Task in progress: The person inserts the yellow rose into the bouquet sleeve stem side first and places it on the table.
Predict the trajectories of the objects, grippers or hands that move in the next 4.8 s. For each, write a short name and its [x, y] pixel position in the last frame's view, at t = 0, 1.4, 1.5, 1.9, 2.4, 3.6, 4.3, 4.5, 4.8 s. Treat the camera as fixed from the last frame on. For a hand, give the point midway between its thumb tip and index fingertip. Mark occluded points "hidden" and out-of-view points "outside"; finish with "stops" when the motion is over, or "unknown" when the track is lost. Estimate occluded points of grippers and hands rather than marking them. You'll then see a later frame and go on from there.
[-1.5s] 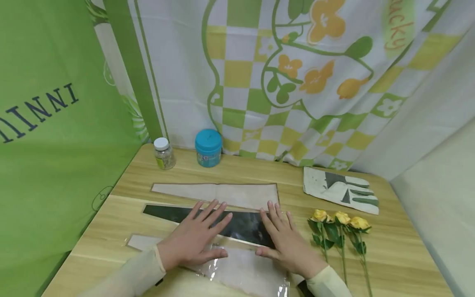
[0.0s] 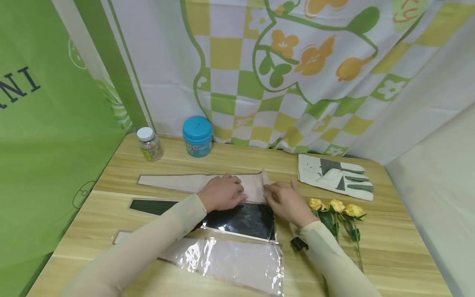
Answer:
yellow rose: [318, 212] [318, 212] [318, 212] [317, 227] [307, 192] [304, 173] [300, 172] [295, 174] [289, 176]
left hand: [248, 192] [263, 180] [263, 180] [262, 181] [261, 180] [265, 181] stops
right hand: [266, 190] [326, 230] [324, 232] [321, 229] [320, 197] [305, 172] [303, 171] [297, 173] [291, 175]

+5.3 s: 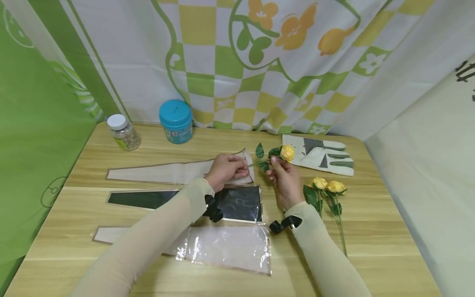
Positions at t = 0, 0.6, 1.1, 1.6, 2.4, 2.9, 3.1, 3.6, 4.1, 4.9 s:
yellow rose: [266, 161] [253, 164] [253, 163] [249, 160] [240, 163] [233, 165] [227, 166] [208, 165] [206, 163] [210, 160]
pale pink bouquet sleeve: [186, 172] [185, 170] [185, 169] [185, 169] [186, 169] [185, 168] [187, 167] [187, 167] [187, 166] [188, 163]
right hand: [274, 158] [264, 163] [271, 159] [273, 157] [262, 163] [257, 165] [254, 166] [256, 158] [260, 154] [276, 191]

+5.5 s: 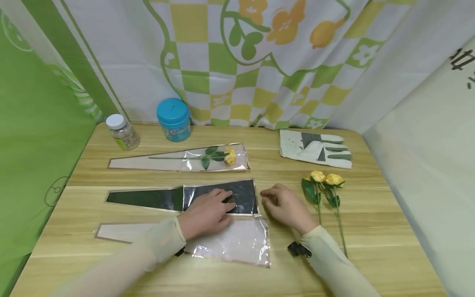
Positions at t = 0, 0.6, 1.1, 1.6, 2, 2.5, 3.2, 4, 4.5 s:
yellow rose: [318, 196] [318, 196] [318, 196] [318, 196] [318, 196] [318, 196] [318, 196] [314, 197] [307, 164]
black bouquet sleeve: [189, 197] [183, 201] [182, 201] [179, 203] [176, 203] stops
left hand: [238, 210] [235, 212] [236, 206] [234, 194] [237, 186] stops
right hand: [265, 197] [254, 196] [249, 195] [245, 196] [242, 196] [242, 197] [303, 190] [315, 203] [308, 167]

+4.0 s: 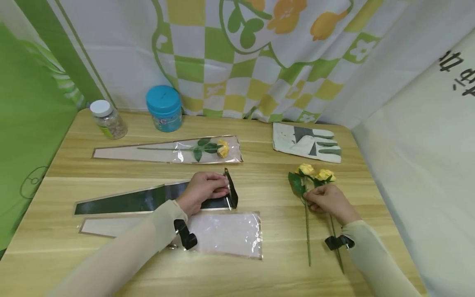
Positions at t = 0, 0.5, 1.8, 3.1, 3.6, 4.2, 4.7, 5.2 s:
yellow rose: [305, 191] [302, 159] [277, 169] [261, 175] [251, 181] [245, 181] [247, 180] [249, 179]
black bouquet sleeve: [163, 198] [164, 198] [166, 198] [164, 197] [166, 192] stops
left hand: [231, 182] [233, 181] [235, 180] [237, 175] stops
right hand: [307, 197] [302, 162] [280, 167] [269, 172] [258, 180] [266, 174] [273, 174] [276, 171]

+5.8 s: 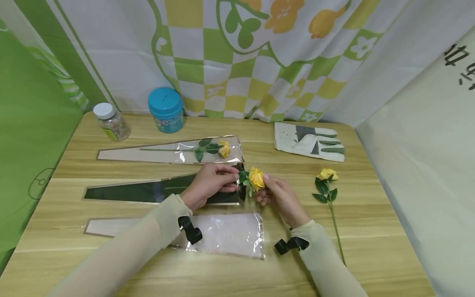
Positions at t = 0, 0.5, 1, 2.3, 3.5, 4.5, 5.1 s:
yellow rose: [240, 181] [234, 183] [229, 182] [189, 182] [192, 178] stops
pale pink bouquet sleeve: [188, 232] [188, 232] [188, 232] [188, 232] [188, 232] [177, 224] [176, 226]
left hand: [242, 175] [242, 175] [242, 174] [239, 172] [228, 243] [221, 234] [237, 218]
right hand: [263, 180] [259, 180] [255, 181] [244, 172] [270, 225] [254, 218] [251, 214]

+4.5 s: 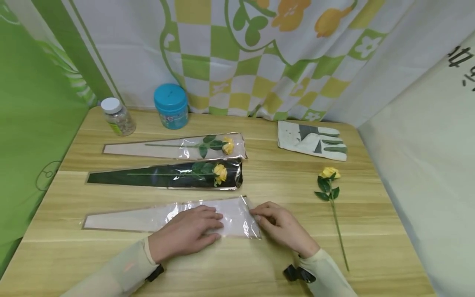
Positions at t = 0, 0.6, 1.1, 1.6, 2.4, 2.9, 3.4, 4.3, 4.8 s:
yellow rose: [331, 196] [331, 196] [331, 196] [331, 196] [330, 194] [318, 188] [316, 194] [297, 198] [278, 203]
pale pink bouquet sleeve: [182, 218] [181, 220] [179, 221] [172, 221] stops
left hand: [225, 229] [240, 213] [247, 209] [245, 209] [247, 209] [249, 210] [252, 208] [252, 207] [254, 205]

